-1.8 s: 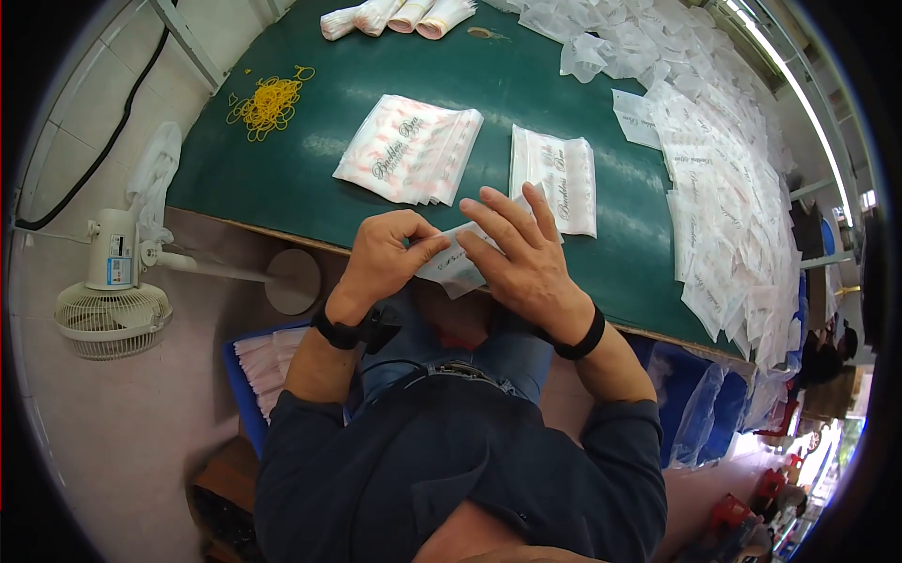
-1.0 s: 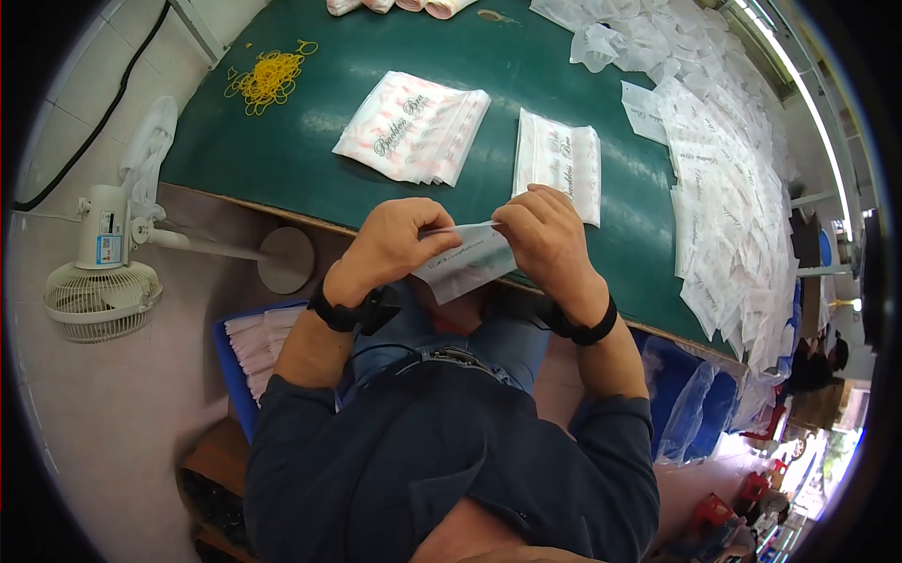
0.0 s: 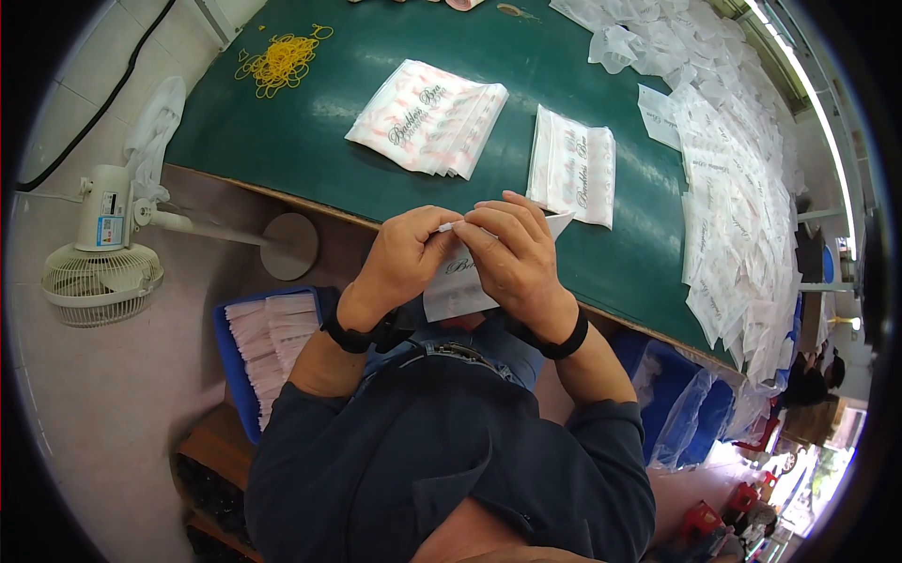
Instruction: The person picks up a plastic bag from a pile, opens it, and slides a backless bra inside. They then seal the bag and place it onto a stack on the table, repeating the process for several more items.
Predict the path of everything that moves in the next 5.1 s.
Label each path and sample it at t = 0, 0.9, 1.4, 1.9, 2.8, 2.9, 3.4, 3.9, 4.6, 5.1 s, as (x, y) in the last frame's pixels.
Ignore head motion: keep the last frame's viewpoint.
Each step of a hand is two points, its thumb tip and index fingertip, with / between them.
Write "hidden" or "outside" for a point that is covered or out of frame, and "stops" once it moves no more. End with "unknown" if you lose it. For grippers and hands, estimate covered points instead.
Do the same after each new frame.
frosted printed zip bag: (457, 279) (471, 286) (470, 289) (501, 264) (656, 223) hidden hidden hidden hidden hidden
frosted printed zip bag: (419, 117) (419, 117) (419, 117) (419, 117) (419, 117) (419, 117) (427, 115) (426, 114) (484, 155) (475, 192)
left hand: (455, 234)/(462, 224) (464, 239)/(466, 232) (464, 242)/(464, 235) (480, 252)/(481, 223) (464, 215)/(471, 175) (424, 156)/(419, 131) (393, 126)/(372, 109) (405, 118)/(392, 118) (449, 182)/(445, 177) (454, 214)/(445, 207)
right hand: (472, 240)/(459, 226) (486, 248)/(479, 231) (484, 251)/(484, 233) (518, 268)/(527, 257) (699, 194)/(700, 197) (759, 183)/(764, 189) (622, 241)/(626, 221) (579, 253)/(584, 232) (506, 184)/(511, 165) (513, 218)/(518, 207)

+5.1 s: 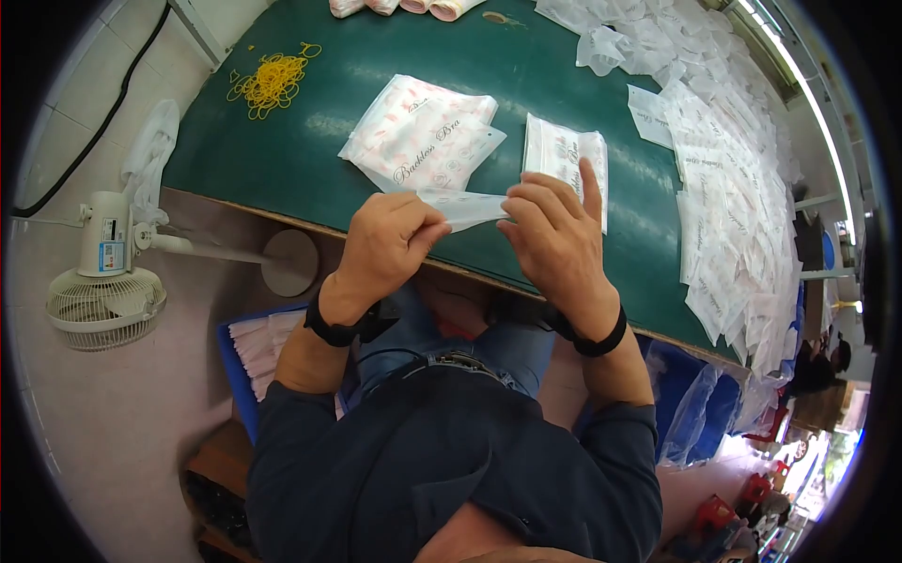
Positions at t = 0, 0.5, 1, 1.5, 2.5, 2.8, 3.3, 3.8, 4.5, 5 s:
frosted printed zip bag: (465, 208) (470, 234) (473, 223) (481, 238) (498, 298) (527, 247) (571, 178) stops
frosted printed zip bag: (426, 152) (426, 152) (426, 152) (426, 152) (426, 152) (426, 152) (426, 152) (421, 154) (469, 257) (452, 262)
left hand: (445, 231)/(437, 226) (460, 243)/(443, 238) (464, 253)/(446, 252) (467, 264)/(469, 237) (471, 331)/(474, 323) (504, 235)/(501, 222) (521, 214)/(522, 184) (383, 161)/(376, 146) (438, 232)/(434, 223) (443, 240)/(434, 237)
right hand: (504, 232)/(508, 222) (494, 254)/(480, 245) (504, 249)/(502, 245) (506, 255)/(516, 249) (510, 256)/(520, 250) (574, 229)/(582, 230) (590, 144)/(594, 123) (538, 204)/(541, 173) (495, 234)/(503, 232) (477, 253)/(464, 239)

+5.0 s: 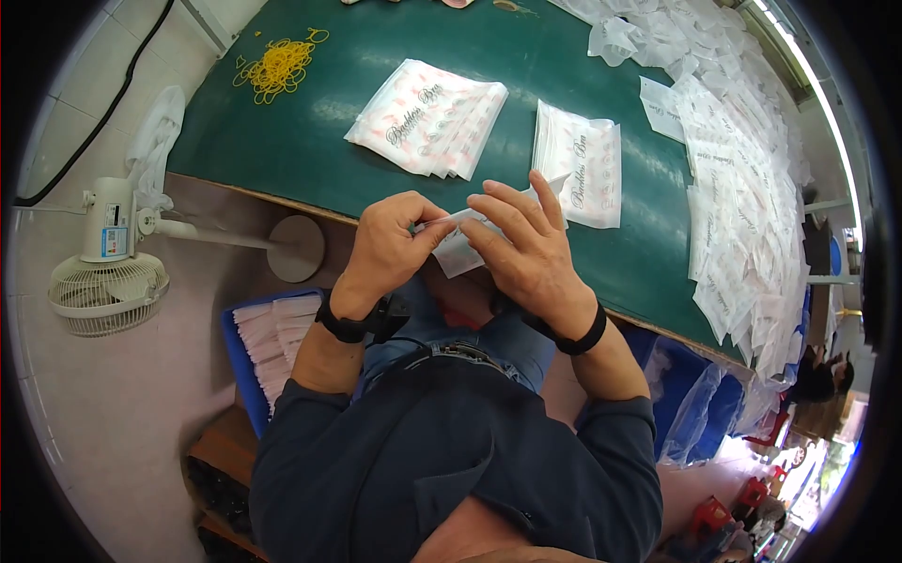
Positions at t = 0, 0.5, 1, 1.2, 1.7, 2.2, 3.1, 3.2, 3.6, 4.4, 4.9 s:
frosted printed zip bag: (458, 248) (460, 249) (477, 260) (483, 268) (579, 281) (805, 147) hidden hidden hidden hidden hidden
frosted printed zip bag: (417, 118) (417, 118) (417, 118) (417, 118) (417, 118) (417, 118) (409, 111) (446, 122) (467, 244) (475, 253) (481, 257)
left hand: (449, 225)/(440, 222) (458, 236)/(447, 234) (464, 265)/(466, 245) (471, 283)/(473, 271) (502, 295)/(524, 251) (379, 143)/(367, 121) (375, 117)/(367, 111) (398, 137)/(390, 129) (429, 230)/(426, 222) (458, 236)/(450, 232) (455, 236)/(449, 225)
right hand: (484, 239)/(470, 224) (485, 235)/(482, 229) (497, 249)/(501, 240) (497, 242)/(505, 233) (610, 244)/(616, 248) (750, 196)/(755, 195) (614, 247)/(619, 236) (594, 232)/(606, 215) (513, 222)/(518, 219) (506, 222)/(505, 216) (512, 234)/(519, 229)

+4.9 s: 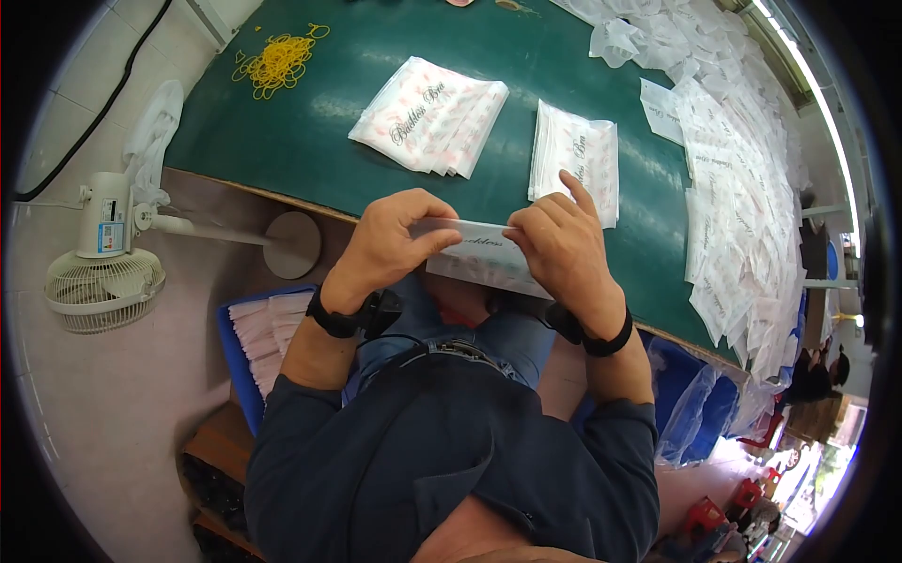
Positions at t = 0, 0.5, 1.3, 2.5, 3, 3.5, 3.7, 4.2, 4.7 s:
frosted printed zip bag: (479, 256) (471, 245) (461, 279) (470, 272) (478, 293) (772, 171) hidden hidden hidden
frosted printed zip bag: (420, 115) (420, 115) (420, 115) (420, 115) (420, 115) (420, 115) (425, 114) (421, 112) (475, 203)
left hand: (454, 236)/(449, 224) (448, 239)/(443, 230) (457, 246)/(455, 239) (461, 273)/(468, 254) (457, 344)/(474, 326) (387, 113)/(376, 93) (384, 123)/(367, 109) (387, 116)/(369, 112) (450, 201)/(443, 194)
right hand: (511, 234)/(518, 230) (501, 226)/(495, 215) (478, 242)/(480, 234) (489, 259)/(501, 251) (510, 260)/(519, 254) (772, 226)/(782, 235) (715, 223)/(721, 214) (623, 248)/(629, 234) (508, 191)/(503, 149)

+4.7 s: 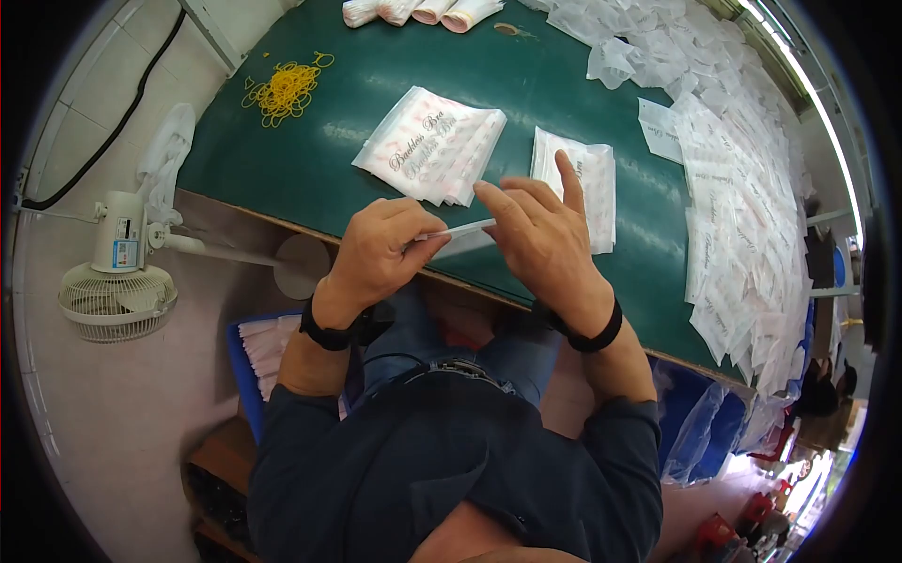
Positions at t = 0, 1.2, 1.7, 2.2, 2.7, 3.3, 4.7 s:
frosted printed zip bag: (467, 235) (440, 291) (499, 272) (499, 295) (495, 323) (648, 242) hidden
frosted printed zip bag: (423, 142) (423, 142) (423, 142) (423, 142) (423, 142) (423, 142) (455, 217)
left hand: (442, 234)/(435, 228) (439, 258)/(434, 252) (412, 263)/(404, 248) (489, 298)/(490, 282) (488, 344)/(507, 330) (463, 236)/(472, 201) (426, 241)/(416, 239)
right hand: (497, 224)/(488, 185) (461, 260)/(453, 247) (542, 263)/(555, 259) (510, 286)/(521, 280) (498, 283)/(500, 275) (717, 223)/(709, 227) (496, 230)/(496, 227)

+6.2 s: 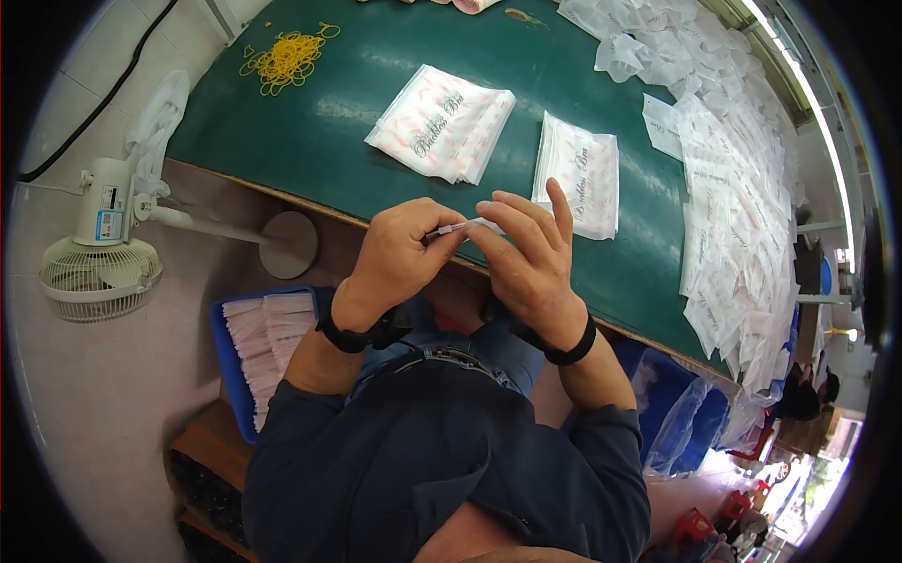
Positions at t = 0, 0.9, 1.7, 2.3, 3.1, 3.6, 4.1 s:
frosted printed zip bag: (462, 227) (484, 255) (513, 297) hidden hidden hidden hidden
frosted printed zip bag: (437, 122) (437, 122) (437, 122) (437, 122) (438, 125) (489, 209) (473, 254)
left hand: (459, 233)/(459, 224) (439, 229)/(434, 211) (483, 334)/(519, 312) (396, 136)/(381, 117) (391, 126)/(381, 119) (473, 209)/(472, 204) (455, 233)/(455, 227)
right hand: (488, 236)/(476, 229) (548, 249)/(556, 240) (534, 266)/(543, 259) (702, 245)/(709, 235) (626, 267)/(631, 256) (527, 206)/(536, 159) (515, 232)/(505, 204)

